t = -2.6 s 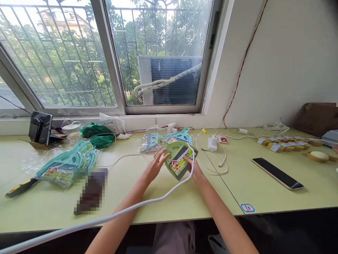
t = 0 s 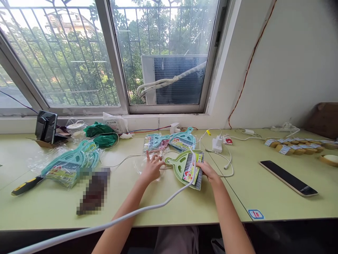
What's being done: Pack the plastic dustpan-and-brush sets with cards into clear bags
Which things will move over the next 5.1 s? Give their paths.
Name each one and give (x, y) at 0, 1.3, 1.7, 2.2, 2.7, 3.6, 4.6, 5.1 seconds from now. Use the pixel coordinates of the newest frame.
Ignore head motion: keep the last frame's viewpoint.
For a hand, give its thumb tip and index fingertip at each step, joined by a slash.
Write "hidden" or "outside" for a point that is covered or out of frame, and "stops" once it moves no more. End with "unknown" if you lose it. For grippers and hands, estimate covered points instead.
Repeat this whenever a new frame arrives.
green dustpan-and-brush set with card: (187, 168) (184, 164) (182, 166) (176, 164) (173, 168) (175, 158) (179, 157) (182, 154)
clear plastic bag: (148, 167) hidden (152, 151) (153, 149) (156, 151) hidden (168, 157) (168, 154)
right hand: (192, 164)/(194, 163) (190, 162)/(191, 160) (188, 163)/(188, 161) (181, 162)/(181, 162) (174, 168)/(176, 168) (183, 159)/(181, 158) (184, 158)/(184, 156) (189, 157)/(188, 155)

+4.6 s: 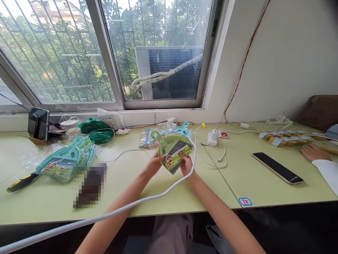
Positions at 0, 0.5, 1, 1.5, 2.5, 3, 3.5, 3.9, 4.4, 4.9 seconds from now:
green dustpan-and-brush set with card: (173, 151) (177, 148) (170, 159) (171, 161) (169, 158) (166, 157) (164, 162) (165, 163) (165, 163) (163, 168)
clear plastic bag: (163, 151) (162, 148) (160, 159) (161, 161) (160, 158) (157, 154) (158, 160) (158, 163) (159, 163) (157, 167)
left hand: (165, 156)/(167, 147) (152, 147)/(162, 140) (154, 150)/(156, 145) (155, 153)/(158, 146) (152, 148)/(154, 142) (134, 140)/(150, 136) (147, 144)/(158, 139) (149, 148)/(157, 140) (150, 149)/(159, 140) (155, 150)/(164, 148)
right hand: (179, 152)/(178, 150) (183, 150)/(182, 149) (176, 156)/(176, 155) (176, 159)/(180, 148) (177, 158)/(174, 151) (174, 158)/(184, 141) (175, 162)/(181, 142) (174, 158)/(172, 150) (173, 160)/(171, 151) (170, 165)/(167, 156)

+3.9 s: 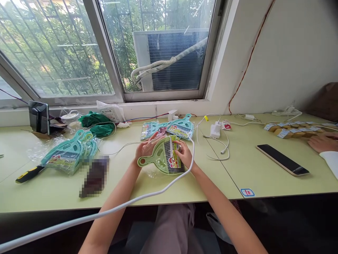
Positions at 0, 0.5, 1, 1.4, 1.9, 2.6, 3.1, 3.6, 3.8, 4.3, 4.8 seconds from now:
green dustpan-and-brush set with card: (166, 155) (166, 156) (164, 161) (164, 162) (171, 149) (162, 156) (154, 160) (169, 146) (168, 146) (176, 139) (179, 135)
clear plastic bag: (160, 155) (160, 155) (158, 160) (158, 160) (164, 145) (160, 154) (154, 157) (167, 146) (167, 146) (176, 140) (178, 136)
left hand: (150, 141)/(158, 132) (151, 142)/(160, 133) (156, 143)/(165, 140) (151, 139)/(164, 138) (145, 138)/(159, 134) (151, 137)/(165, 133) unknown
right hand: (175, 151)/(173, 142) (174, 153)/(172, 143) (171, 157)/(168, 148) (171, 156)/(168, 148) (179, 146)/(181, 138) (170, 154)/(171, 142) (163, 158)/(163, 146) (176, 147)/(180, 138) (177, 146)/(182, 135) (182, 143)/(190, 135) (185, 140)/(192, 132)

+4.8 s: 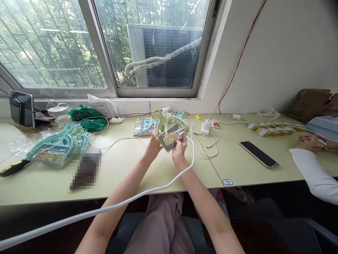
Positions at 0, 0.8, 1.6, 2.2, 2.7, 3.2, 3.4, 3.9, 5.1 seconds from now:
green dustpan-and-brush set with card: (171, 131) (158, 144) (158, 149) (156, 142) (155, 145) (156, 145) (157, 146) (157, 147) (153, 155)
clear plastic bag: (170, 132) (157, 143) (158, 148) (157, 142) (157, 144) (157, 144) (158, 146) (158, 147) (154, 154)
right hand: (175, 136)/(183, 129) (165, 142)/(168, 129) (167, 146)/(167, 139) (171, 141)/(173, 137) (175, 144)/(175, 146) (171, 144)/(173, 140) (167, 145)/(170, 143) (167, 147)/(170, 146) (164, 151)/(164, 145)

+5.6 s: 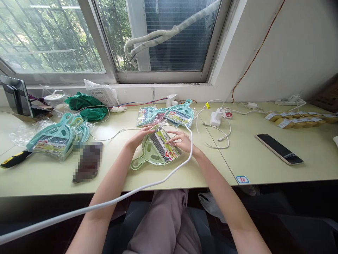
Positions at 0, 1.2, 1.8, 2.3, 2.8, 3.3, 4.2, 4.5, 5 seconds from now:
green dustpan-and-brush set with card: (158, 148) (157, 148) (158, 142) (158, 145) (163, 148) (169, 150) (169, 151) stops
clear plastic bag: (160, 147) (158, 146) (158, 140) (159, 144) (163, 147) (169, 149) (169, 150) stops
left hand: (156, 131)/(158, 125) (156, 131)/(160, 126) (151, 132)/(153, 126) (152, 133)/(151, 128) (156, 134)/(156, 127) (157, 137)/(157, 141) (152, 140)/(160, 140) (155, 143)/(169, 142) (154, 147)/(163, 142)
right hand: (168, 143)/(167, 142) (168, 138)/(167, 132) (174, 139)/(176, 130) (176, 141)/(175, 137) unknown

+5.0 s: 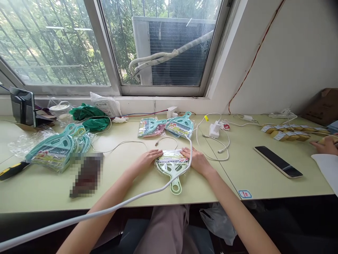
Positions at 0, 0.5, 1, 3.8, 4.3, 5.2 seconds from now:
green dustpan-and-brush set with card: (173, 164) (173, 165) (170, 151) (34, 157) (32, 164) (32, 164)
clear plastic bag: (173, 163) (173, 164) (170, 151) (32, 159) (31, 166) (31, 166)
left hand: (154, 159)/(164, 154) (158, 166)/(166, 157) (157, 150)/(156, 143) (59, 159)/(56, 148) (131, 145)/(131, 138) (142, 127)/(142, 128)
right hand: (186, 157)/(178, 152) (187, 157)/(179, 152) (181, 158)/(176, 150) (154, 155)/(147, 157) (149, 157)/(149, 157) (154, 146)/(153, 147)

